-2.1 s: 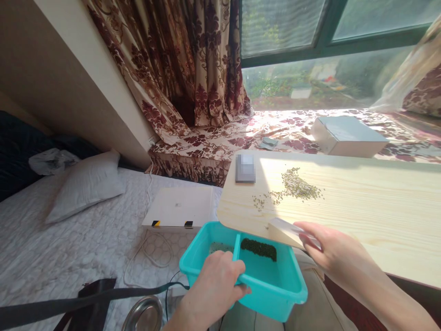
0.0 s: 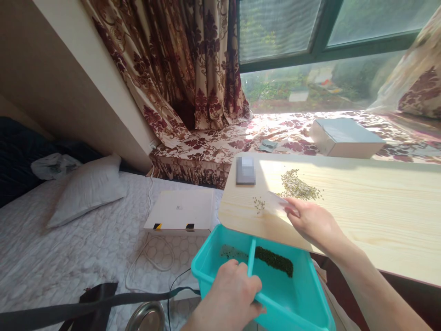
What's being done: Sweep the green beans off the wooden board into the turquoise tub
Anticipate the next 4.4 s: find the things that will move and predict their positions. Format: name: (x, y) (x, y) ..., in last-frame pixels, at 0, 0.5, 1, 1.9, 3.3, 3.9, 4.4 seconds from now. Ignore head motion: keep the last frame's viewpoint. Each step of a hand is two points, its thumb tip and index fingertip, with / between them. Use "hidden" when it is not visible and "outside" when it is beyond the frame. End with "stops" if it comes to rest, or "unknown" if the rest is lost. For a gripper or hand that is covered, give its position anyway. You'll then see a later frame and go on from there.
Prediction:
turquoise two-compartment tub: (258, 275) (246, 269) (242, 267) (237, 265) (234, 262) (234, 261) (224, 256)
white scraper card: (277, 201) (265, 199) (257, 203) (258, 207) hidden (255, 209) (239, 206)
scattered green beans: (260, 204) (259, 206) (254, 210) (251, 213) hidden (250, 217) (238, 218)
left hand: (262, 316)/(253, 298) (248, 305)/(239, 293) (244, 297)/(235, 288) (241, 293)/(230, 283) (239, 286)/(229, 278) (239, 284)/(228, 279) (227, 276)/(219, 272)
right hand: (289, 206)/(280, 204) (278, 204)/(269, 204) (269, 207)/(261, 205) (270, 211)/(262, 209) unknown

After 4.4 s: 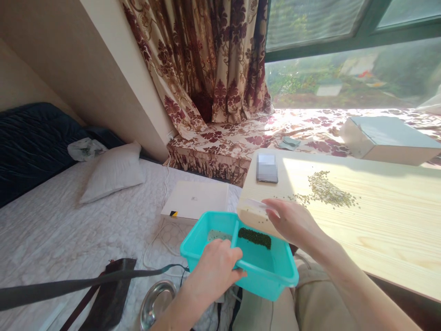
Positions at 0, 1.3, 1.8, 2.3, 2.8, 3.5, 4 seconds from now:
turquoise two-compartment tub: (240, 253) (251, 261) (249, 260) (246, 256) (247, 257) (246, 256) (241, 255)
white scraper card: (259, 205) (281, 216) (279, 213) (274, 216) (292, 222) (271, 231) hidden
scattered green beans: (258, 217) (269, 222) (270, 222) (267, 222) (272, 227) (276, 219) (299, 199)
left hand: (242, 274)/(234, 268) (255, 284)/(242, 274) (252, 281)/(240, 273) (249, 278)/(238, 269) (251, 277)/(239, 269) (249, 277)/(238, 270) (245, 277)/(234, 269)
right hand: (271, 208)/(261, 205) (298, 218)/(286, 214) (295, 217)/(283, 213) (290, 220)/(278, 218) (307, 226)/(292, 221) (287, 232)/(273, 230) unknown

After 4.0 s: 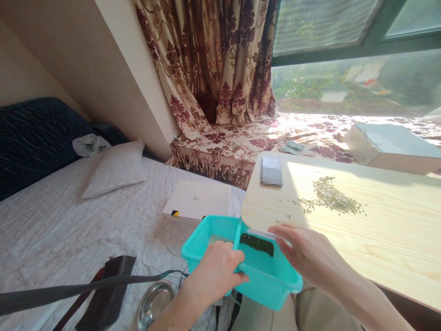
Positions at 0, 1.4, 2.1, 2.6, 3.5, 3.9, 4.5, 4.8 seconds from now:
turquoise two-compartment tub: (243, 258) (261, 271) (259, 269) (256, 267) (253, 267) (270, 277) (265, 275) (265, 274)
white scraper card: hidden (297, 225) (300, 231) (294, 228) (290, 238) (305, 219) (299, 219) (300, 221)
left hand: (247, 281)/(236, 272) (264, 299)/(252, 287) (263, 296)/(250, 283) (260, 292)/(249, 281) (256, 291)/(244, 282) (270, 305)/(261, 292) (267, 304)/(256, 291) (267, 304)/(256, 289)

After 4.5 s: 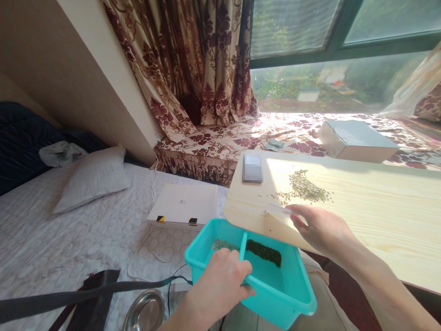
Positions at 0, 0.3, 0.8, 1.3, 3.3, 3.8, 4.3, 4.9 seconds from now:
turquoise two-compartment tub: (249, 267) (249, 266) (249, 266) (248, 265) hidden (257, 263) (259, 258) (259, 260)
white scraper card: (278, 211) (279, 212) (281, 216) (282, 218) (279, 208) (290, 189) (278, 195) (267, 202)
scattered green beans: (283, 196) (283, 196) (283, 196) (283, 196) (283, 196) (281, 197) (274, 196) (270, 201)
right hand: (295, 213)/(285, 209) (296, 215)/(286, 211) (298, 219)/(287, 215) (297, 221)/(286, 217) (290, 216)/(276, 206) (304, 197)/(293, 194) (288, 201)/(277, 195) (277, 206)/(267, 202)

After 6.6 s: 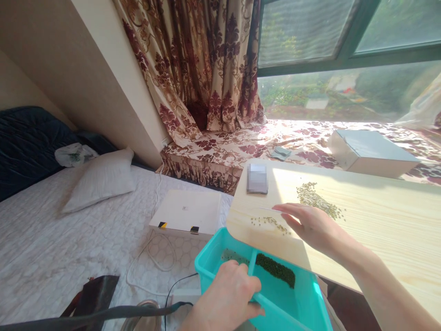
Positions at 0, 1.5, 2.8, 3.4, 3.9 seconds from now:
turquoise two-compartment tub: (260, 278) (251, 279) (237, 269) (232, 264) (229, 267)
white scraper card: (269, 210) (280, 226) (261, 221) (248, 233) hidden
scattered green beans: (270, 222) (261, 225) (254, 224) (274, 221) (274, 221)
left hand: (262, 316)/(249, 298) (254, 306)/(242, 293) (240, 292)/(229, 281) (232, 284)/(224, 276) (231, 292)/(221, 282)
right hand: (284, 212)/(271, 208) (292, 234)/(280, 227) (274, 224)/(262, 219) (262, 236)/(249, 233) unknown

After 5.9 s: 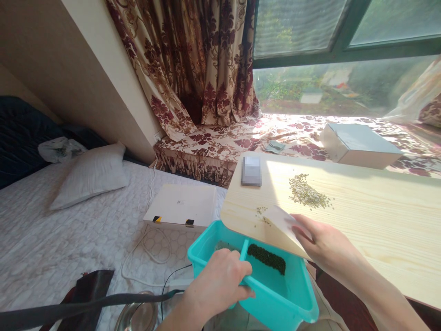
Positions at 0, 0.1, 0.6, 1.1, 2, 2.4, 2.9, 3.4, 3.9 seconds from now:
turquoise two-compartment tub: (251, 270) (251, 271) (240, 267) stops
white scraper card: (280, 220) (281, 222) (279, 223) (281, 228) (279, 228) (277, 238) (276, 236) (275, 237) (277, 234)
left hand: (253, 298)/(239, 283) (252, 298)/(239, 283) (242, 293)/(229, 282) (239, 290)/(227, 281) stops
right hand: (295, 226)/(287, 224) (294, 229)/(285, 226) (294, 230)/(283, 225) (298, 232)/(286, 229) (297, 234)/(282, 228) (295, 241)/(282, 240) (293, 240)/(280, 237) stops

